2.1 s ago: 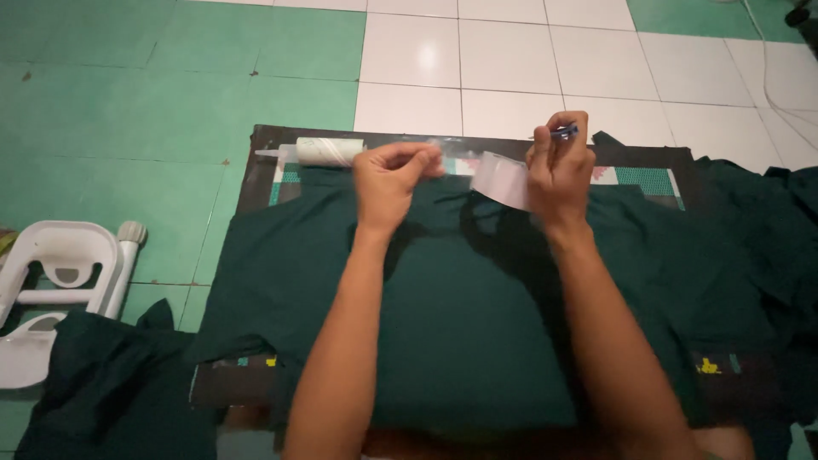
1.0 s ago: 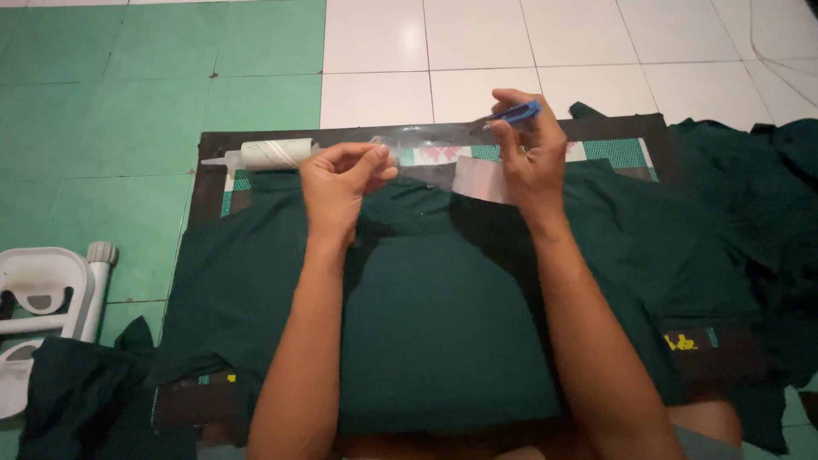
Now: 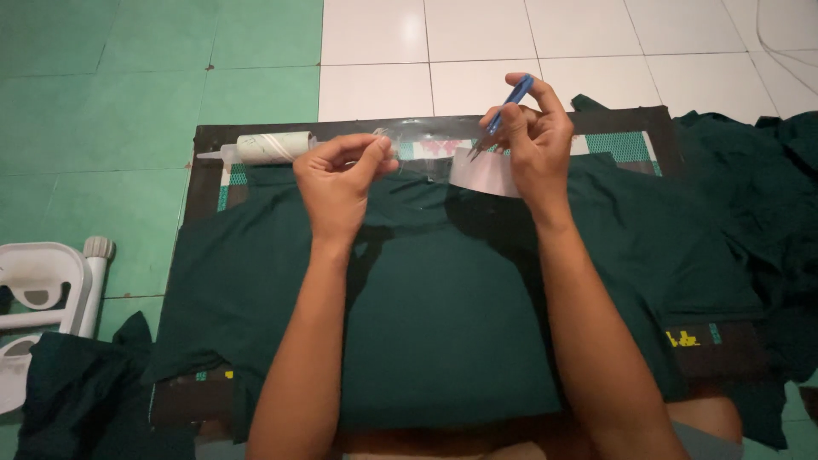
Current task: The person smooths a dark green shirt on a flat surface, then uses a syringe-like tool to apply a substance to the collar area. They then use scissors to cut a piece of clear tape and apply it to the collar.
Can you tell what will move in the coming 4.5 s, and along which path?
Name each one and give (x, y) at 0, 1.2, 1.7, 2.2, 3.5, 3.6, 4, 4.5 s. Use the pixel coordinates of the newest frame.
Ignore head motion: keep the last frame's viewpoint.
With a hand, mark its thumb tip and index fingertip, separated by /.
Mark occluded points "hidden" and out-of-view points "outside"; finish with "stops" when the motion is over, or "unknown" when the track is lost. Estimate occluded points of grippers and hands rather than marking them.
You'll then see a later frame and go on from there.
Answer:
roll of clear tape: (484, 171) (484, 173) (484, 172) (482, 174) (479, 173) (479, 175) (480, 176) (546, 140)
blue thread snips: (502, 115) (500, 119) (486, 130) (482, 134) (482, 136) (478, 141) (485, 130) (618, 91)
small piece of clear tape: hidden hidden hidden hidden hidden hidden (365, 130) (364, 113)
strip of clear tape: (423, 157) (422, 158) (423, 157) (421, 157) (417, 156) (418, 156) (405, 155) (393, 152)
left hand: (386, 141)/(384, 141) (384, 140)/(383, 140) (385, 139)/(385, 138) (383, 138)/(382, 136) (380, 137)/(378, 134) (380, 137)/(377, 135) (365, 131)/(361, 129) (356, 128)/(358, 111)
right hand: (507, 103)/(508, 81) (508, 107)/(512, 91) (483, 122)/(489, 100) (478, 125)/(484, 108) (479, 128)/(486, 111) (474, 133)/(482, 115) (483, 126)/(494, 101) (607, 91)/(650, 74)

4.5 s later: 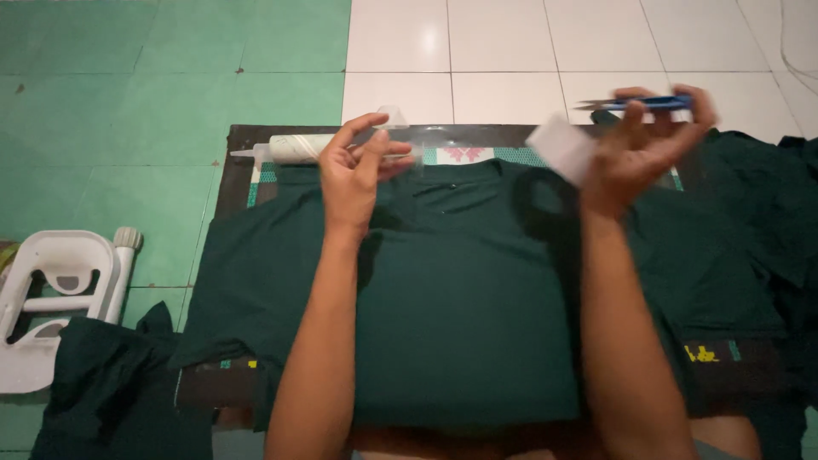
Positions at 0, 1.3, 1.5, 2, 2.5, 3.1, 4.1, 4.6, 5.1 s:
roll of clear tape: (565, 149) (577, 154) (577, 154) (577, 154) (577, 154) (582, 135) stops
blue thread snips: (639, 103) (449, 163) (451, 161) (583, 130) (584, 145) (598, 123) stops
small piece of clear tape: (391, 118) (381, 107) (388, 111) (410, 119) (406, 112) (425, 116) (430, 117) (460, 127) (449, 137)
strip of clear tape: (417, 156) (434, 145) (442, 148) (452, 152) (454, 149) (470, 153) (471, 159) (497, 140) (607, 128)
left hand: (384, 131)/(386, 115) (356, 138)/(381, 104) (363, 140)/(386, 106) (383, 150)/(403, 116) (384, 147)/(404, 112) (403, 157)/(423, 119) (393, 164)/(425, 117) (450, 185)/(454, 125) (432, 178)/(439, 138)
right hand: (628, 103)/(671, 88) (456, 169)/(451, 157) (462, 158)/(461, 153) (602, 137)/(590, 129) (585, 152)/(634, 113) (607, 128)/(621, 117) (490, 158)/(482, 145) (518, 139)/(527, 128) (618, 120)/(637, 115)

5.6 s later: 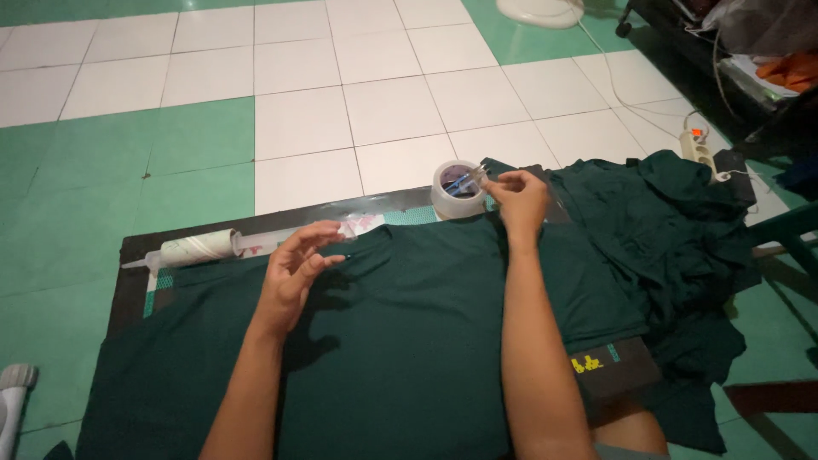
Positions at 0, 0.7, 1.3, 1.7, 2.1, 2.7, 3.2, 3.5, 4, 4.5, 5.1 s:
small piece of clear tape: (345, 229) (348, 244) (334, 237) (329, 236) (323, 239) (341, 230) (426, 233) (440, 312) (447, 340) (438, 331) (436, 334)
left hand: (322, 255)/(334, 231) (327, 249)/(330, 235) (327, 236)/(311, 230) (303, 227)/(297, 227) (310, 230)/(305, 232) (328, 238)/(323, 227) (413, 303)/(413, 271) (435, 356)/(430, 283) (433, 360)/(427, 282) (435, 333)/(425, 280) (431, 336)/(436, 301)
right hand: (484, 184)/(500, 176) (376, 211)/(365, 195) (341, 251)/(342, 238) (348, 240)/(348, 225) (348, 244)/(356, 198) (357, 225)/(361, 219) (445, 227)/(447, 226) (445, 303)/(449, 294) (453, 336)/(455, 324) (445, 321)/(456, 314) (432, 334)/(460, 313)

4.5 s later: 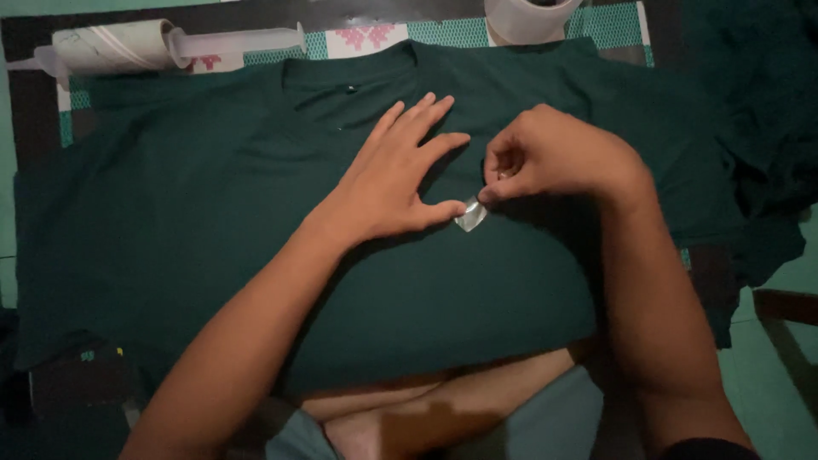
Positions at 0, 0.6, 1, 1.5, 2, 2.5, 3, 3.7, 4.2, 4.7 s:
small piece of clear tape: (472, 215) (467, 216) (473, 218) (480, 231) (473, 221) (479, 218) (477, 189) (318, 91) (314, 59) (268, 34)
left hand: (467, 217)/(464, 142) (461, 218)/(473, 174) (461, 249)/(485, 166) (460, 249)/(483, 157) (466, 213)/(469, 144) (470, 243)/(480, 148) (434, 171)/(454, 127) (311, 93)/(314, 72) (297, 65)/(297, 40) (221, 31)/outside
right hand: (483, 203)/(498, 194) (462, 216)/(502, 193) (505, 214)/(499, 213) (504, 227)/(507, 227) (482, 209)/(506, 195) (494, 206)/(507, 197) (494, 198)/(499, 189) (324, 100)/(317, 85) (340, 73)/outside (284, 81)/(288, 41)

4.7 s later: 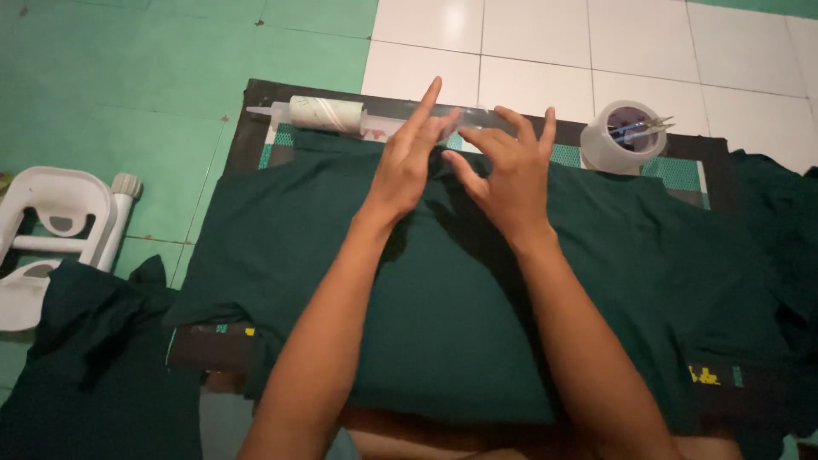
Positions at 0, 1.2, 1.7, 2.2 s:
small piece of clear tape: (452, 125) (481, 131) (470, 149) (467, 150)
left hand: (438, 119)/(440, 79) (438, 149)/(480, 105) (474, 176)/(476, 141) (479, 152)/(475, 143)
right hand: (446, 155)/(458, 131) (476, 149)/(471, 146) (475, 146)/(466, 144) (473, 138)/(473, 153)

